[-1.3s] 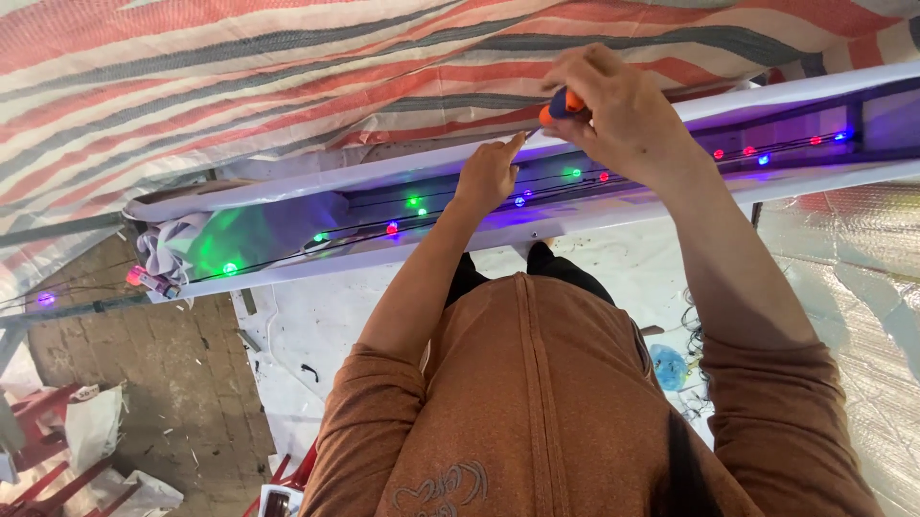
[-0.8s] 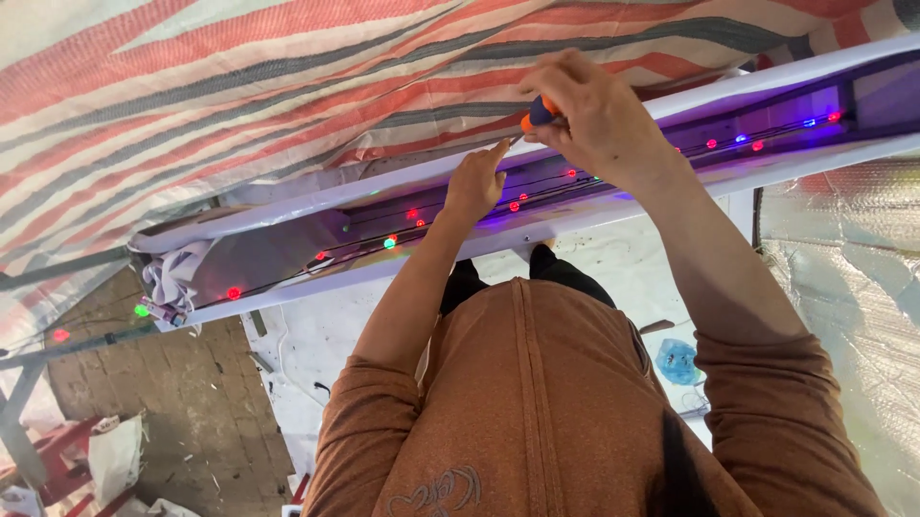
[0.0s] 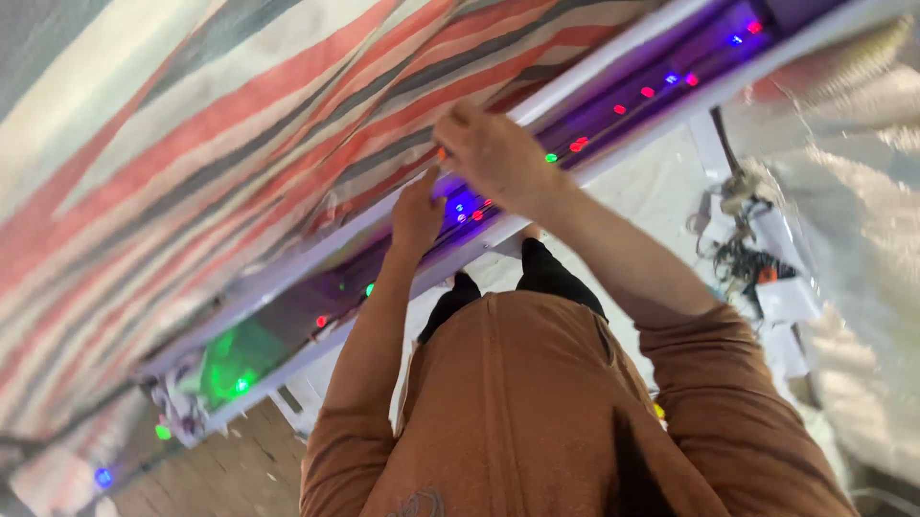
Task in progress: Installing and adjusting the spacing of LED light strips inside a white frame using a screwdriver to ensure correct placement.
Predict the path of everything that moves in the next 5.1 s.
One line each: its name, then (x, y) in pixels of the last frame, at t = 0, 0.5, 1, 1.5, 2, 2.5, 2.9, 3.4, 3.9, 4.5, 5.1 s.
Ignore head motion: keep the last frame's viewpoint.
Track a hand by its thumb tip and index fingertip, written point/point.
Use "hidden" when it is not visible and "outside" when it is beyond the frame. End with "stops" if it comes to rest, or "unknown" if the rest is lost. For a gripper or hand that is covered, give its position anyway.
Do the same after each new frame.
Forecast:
orange and blue screwdriver: (443, 154) (623, 277) (758, 381) (844, 427) (915, 393) outside outside outside outside outside outside
left hand: (439, 203)/(431, 170) (468, 224)/(472, 210) (708, 261)/(720, 256) (834, 312)/(842, 312) (896, 272)/(901, 273) outside outside outside outside outside outside
right hand: (449, 165)/(451, 140) (674, 289)/(658, 275) (740, 412)/(739, 390) (828, 450)/(833, 425) (913, 418)/outside outside outside outside outside outside outside

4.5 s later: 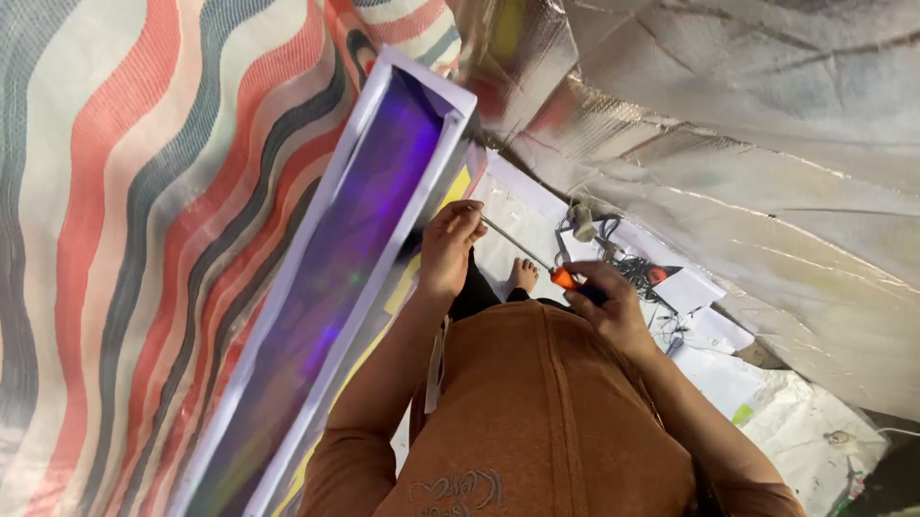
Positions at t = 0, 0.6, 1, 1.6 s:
orange and blue screwdriver: (556, 273) (534, 129) (514, 91) (467, 44)
left hand: (477, 212)/(479, 208) (477, 112)/(485, 104) (479, 100)/(486, 90) (441, 90)/(444, 69)
right hand: (564, 295)/(565, 267) (555, 154)/(553, 135) (539, 117)/(529, 95) (486, 45)/(479, 41)

